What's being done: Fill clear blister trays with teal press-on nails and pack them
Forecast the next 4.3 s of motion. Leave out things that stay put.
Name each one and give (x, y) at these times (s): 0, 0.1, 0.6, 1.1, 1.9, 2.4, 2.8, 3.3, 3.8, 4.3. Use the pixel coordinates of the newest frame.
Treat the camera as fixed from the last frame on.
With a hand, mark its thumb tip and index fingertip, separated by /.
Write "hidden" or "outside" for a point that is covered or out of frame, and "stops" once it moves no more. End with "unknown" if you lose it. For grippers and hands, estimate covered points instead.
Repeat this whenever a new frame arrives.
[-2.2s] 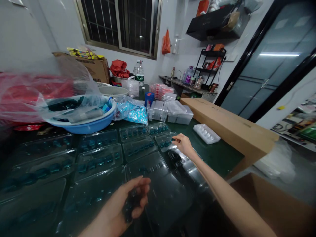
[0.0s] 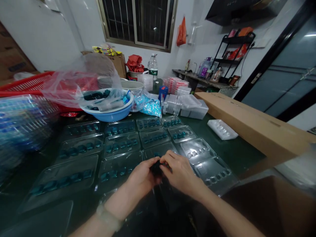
bunch of teal press-on nails: (156, 169) (156, 170) (153, 165) (154, 166) (138, 164) (158, 186) (158, 189) (159, 180) (156, 161) (157, 161)
teal press-on nail: hidden hidden (163, 164) (168, 168) (185, 163) (172, 171) (173, 171) (172, 168) (190, 130) (187, 131)
left hand: (160, 158)/(161, 160) (160, 158)/(162, 162) (163, 163)/(165, 159) (166, 168)/(166, 164) (137, 163)/(140, 154) (168, 169)/(168, 169) (170, 171)/(168, 177) (170, 164)/(170, 171) (158, 153)/(161, 152) (158, 155)/(162, 152)
right hand: (164, 165)/(161, 165) (164, 166)/(162, 166) (165, 169)/(163, 169) (171, 174)/(172, 173) (189, 171)/(189, 168) (176, 172)/(176, 173) (175, 170)/(178, 174) (175, 173)/(171, 170) (191, 130)/(189, 128) (187, 134)/(188, 133)

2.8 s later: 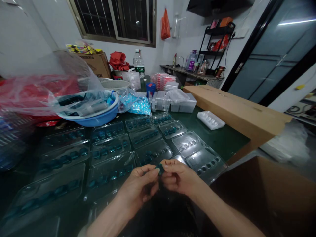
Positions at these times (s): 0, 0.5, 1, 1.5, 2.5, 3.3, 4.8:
bunch of teal press-on nails: (147, 189) (149, 180) (145, 161) (146, 161) (149, 158) (151, 168) (145, 168)
teal press-on nail: (160, 169) (160, 167) (180, 125) (177, 126) (173, 128) (176, 127) (176, 127)
left hand: (158, 169)/(157, 176) (159, 162)/(159, 169) (147, 153)/(150, 152) (147, 155)/(151, 151) (149, 151)/(155, 148) (154, 162)/(159, 155) (151, 164)/(152, 165)
right hand: (164, 168)/(167, 171) (164, 171)/(160, 168) (181, 125)/(179, 124) (177, 130)/(178, 128) (172, 130)/(173, 127) (159, 162)/(154, 160) (165, 162)/(164, 160)

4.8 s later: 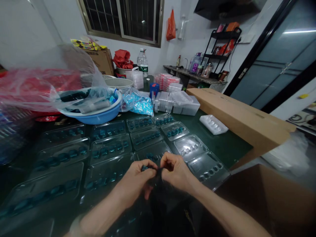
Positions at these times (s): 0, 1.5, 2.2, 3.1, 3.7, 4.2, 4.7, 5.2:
bunch of teal press-on nails: (147, 172) hidden (153, 179) (151, 165) (151, 165) (152, 162) (147, 167) (146, 177)
teal press-on nail: (159, 171) (166, 171) (165, 170) (184, 127) (184, 127) (184, 128) (181, 130) (181, 130)
left hand: (153, 168)/(155, 170) (165, 167)/(164, 174) (163, 166)/(161, 164) (156, 160)/(157, 156) (155, 160)/(156, 155) (152, 157)/(157, 152) (148, 165)/(153, 156) (150, 171)/(151, 165)
right hand: (168, 167)/(167, 165) (170, 169)/(170, 172) (168, 173)/(165, 165) (184, 124)/(186, 125) (182, 126)/(182, 125) (183, 127)/(183, 124) (154, 174)/(152, 169) (156, 172)/(152, 174)

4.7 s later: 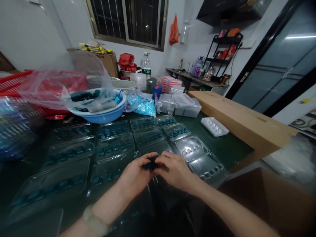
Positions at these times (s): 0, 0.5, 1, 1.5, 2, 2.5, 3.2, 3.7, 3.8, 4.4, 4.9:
bunch of teal press-on nails: (150, 164) (149, 172) (124, 160) (130, 170) (136, 181) (142, 194) (129, 169) (126, 168) (125, 169) (130, 166) (130, 168)
teal press-on nail: (156, 164) (154, 168) (177, 153) (155, 186) (155, 185) (156, 183) (168, 153) (155, 153) (153, 155) hidden hidden
left hand: (152, 162)/(156, 154) (153, 167)/(154, 161) (136, 155)/(136, 153) (152, 184)/(153, 195) (155, 189)/(151, 191) (154, 174)/(154, 183) (138, 159)/(141, 159) (135, 158)/(138, 158) (134, 159)/(137, 158) (137, 157)/(139, 154) (143, 165)/(143, 165)
right hand: (157, 170)/(155, 166) (159, 169)/(155, 171) (174, 156)/(174, 158) (156, 186)/(157, 192) (159, 187)/(161, 193) (163, 186)/(159, 180) (172, 152)/(168, 153) (156, 151)/(154, 149) (152, 154)/(154, 152) (150, 153)/(153, 152) (146, 164)/(147, 164)

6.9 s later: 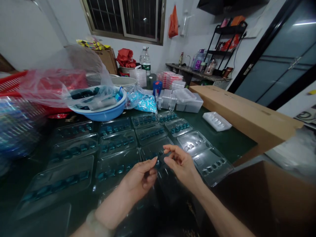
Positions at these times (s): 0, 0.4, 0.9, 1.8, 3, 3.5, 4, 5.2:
bunch of teal press-on nails: (147, 175) (144, 170) (142, 163) (147, 171) (142, 183) (141, 192) (140, 176) (143, 172)
teal press-on nail: (158, 163) (166, 172) (166, 150) hidden hidden hidden hidden hidden
teal press-on nail: hidden hidden hidden (153, 163) (156, 172) (154, 177) (164, 155) (169, 149)
left hand: (158, 158)/(154, 167) (165, 166)/(162, 176) (148, 167)/(149, 159) (153, 162)/(156, 164) (147, 170)/(153, 178) (151, 172)/(149, 181) (149, 164)/(149, 167) (144, 164)/(150, 162)
right hand: (164, 161)/(163, 151) (169, 175)/(167, 170) (169, 148)/(165, 147) (156, 167)/(152, 164) (157, 169)/(159, 166) (157, 176)/(156, 174) (165, 159)/(163, 156) (151, 174)/(146, 170)

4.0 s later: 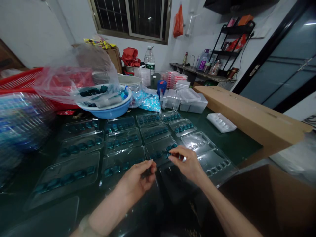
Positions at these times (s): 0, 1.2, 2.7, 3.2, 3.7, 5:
bunch of teal press-on nails: (146, 173) (149, 170) (144, 175) hidden hidden (159, 185)
teal press-on nail: (169, 154) (174, 148) stops
teal press-on nail: hidden hidden (156, 174) (163, 185) (174, 200) (165, 188)
left hand: (154, 161)/(155, 165) (150, 161)/(156, 160) (154, 172)/(155, 171) (163, 183)/(163, 185) (175, 195)/(174, 197) (155, 173)/(164, 168)
right hand: (170, 158)/(168, 155) (157, 172)/(152, 167) (158, 181)/(156, 172) (165, 192)/(170, 192) (176, 208)/(176, 200) (169, 194)/(166, 183)

